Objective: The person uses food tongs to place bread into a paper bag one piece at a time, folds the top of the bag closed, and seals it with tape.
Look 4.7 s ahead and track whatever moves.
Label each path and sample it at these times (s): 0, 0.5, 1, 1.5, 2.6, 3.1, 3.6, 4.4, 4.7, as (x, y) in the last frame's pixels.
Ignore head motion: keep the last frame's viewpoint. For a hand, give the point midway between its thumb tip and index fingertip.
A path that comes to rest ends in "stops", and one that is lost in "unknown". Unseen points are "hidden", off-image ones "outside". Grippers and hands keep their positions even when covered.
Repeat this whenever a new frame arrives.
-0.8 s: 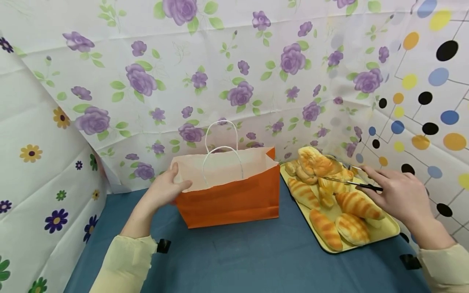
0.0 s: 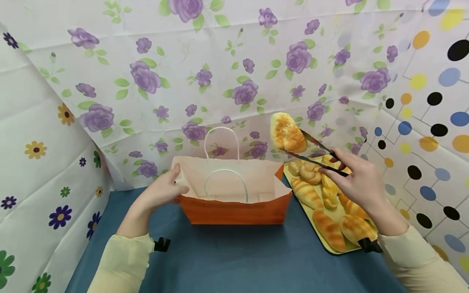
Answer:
metal tongs with black handles: (317, 155) (288, 153) (277, 144) (280, 140) (242, 168) (232, 176) (232, 183) (231, 194) (230, 193)
flat triangular golden bread: (287, 133) (250, 138) (243, 134) (246, 130) (217, 178) (214, 189) hidden hidden (225, 197)
left hand: (183, 173) (183, 173) (184, 175) (182, 173) (183, 178) stops
right hand: (319, 161) (292, 156) (282, 147) (283, 145) (243, 168) (237, 179) unknown

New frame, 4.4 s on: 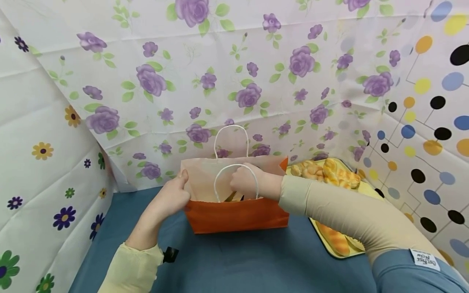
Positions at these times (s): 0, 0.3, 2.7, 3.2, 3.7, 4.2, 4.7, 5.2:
metal tongs with black handles: (234, 196) (234, 195) hidden hidden (231, 187) (264, 164) (290, 159) (326, 156)

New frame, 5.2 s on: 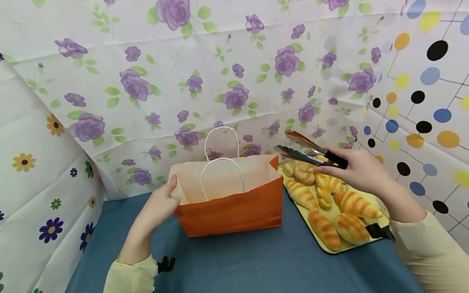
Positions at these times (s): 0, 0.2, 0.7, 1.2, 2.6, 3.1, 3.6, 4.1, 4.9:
metal tongs with black handles: (314, 154) (323, 156) (337, 160) (347, 167) (368, 194) (367, 199) (353, 208) (345, 221) (335, 226)
right hand: (315, 159) (325, 161) (341, 165) (351, 172) (373, 200) (369, 205) (355, 212) (349, 225) (339, 234)

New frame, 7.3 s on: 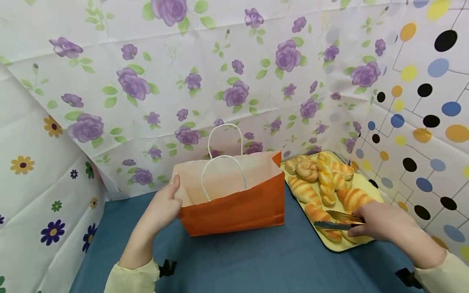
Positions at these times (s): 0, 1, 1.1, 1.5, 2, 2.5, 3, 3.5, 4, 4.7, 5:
metal tongs with black handles: (341, 221) (339, 219) (337, 214) (343, 190) (342, 177) (314, 148) (288, 152) (280, 152) (257, 158) (259, 167) (260, 167)
striped orange bread roll: (323, 223) (318, 218) (313, 211) (309, 178) (309, 160) (283, 130) (256, 137) (244, 144) (228, 164) (230, 173) (230, 173)
right hand: (345, 229) (342, 227) (339, 221) (342, 194) (346, 180) (318, 154) (292, 156) (280, 156) (261, 159) (261, 168) (262, 168)

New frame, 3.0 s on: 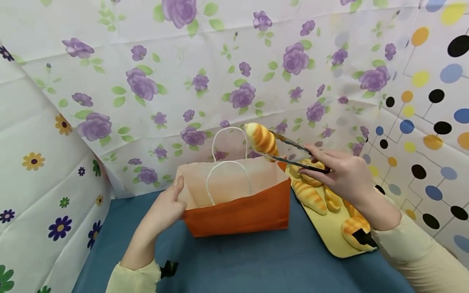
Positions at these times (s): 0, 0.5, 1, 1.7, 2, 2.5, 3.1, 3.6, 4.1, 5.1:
metal tongs with black handles: (295, 155) (286, 156) (262, 160) (264, 170) (265, 169) (267, 171) (271, 173) (251, 179) (243, 189) (250, 198)
striped orange bread roll: (262, 139) (249, 146) (232, 165) (234, 175) (235, 174) (238, 177) (242, 180) (228, 190) (230, 200) hidden
right hand: (298, 160) (286, 159) (266, 161) (266, 171) (267, 171) (270, 172) (272, 174) (255, 179) (247, 189) (251, 187)

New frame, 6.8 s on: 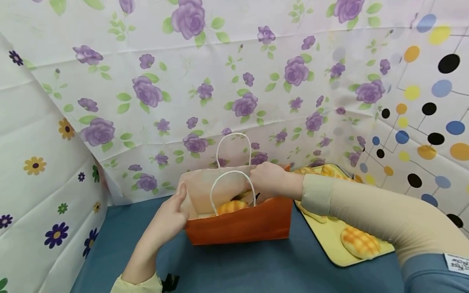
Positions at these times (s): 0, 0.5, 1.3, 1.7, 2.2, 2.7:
metal tongs with black handles: (248, 198) (238, 204) (239, 208) (239, 207) (246, 208) (246, 201)
right hand: (254, 197) (249, 202) (245, 204) (234, 201) (245, 194) (249, 195)

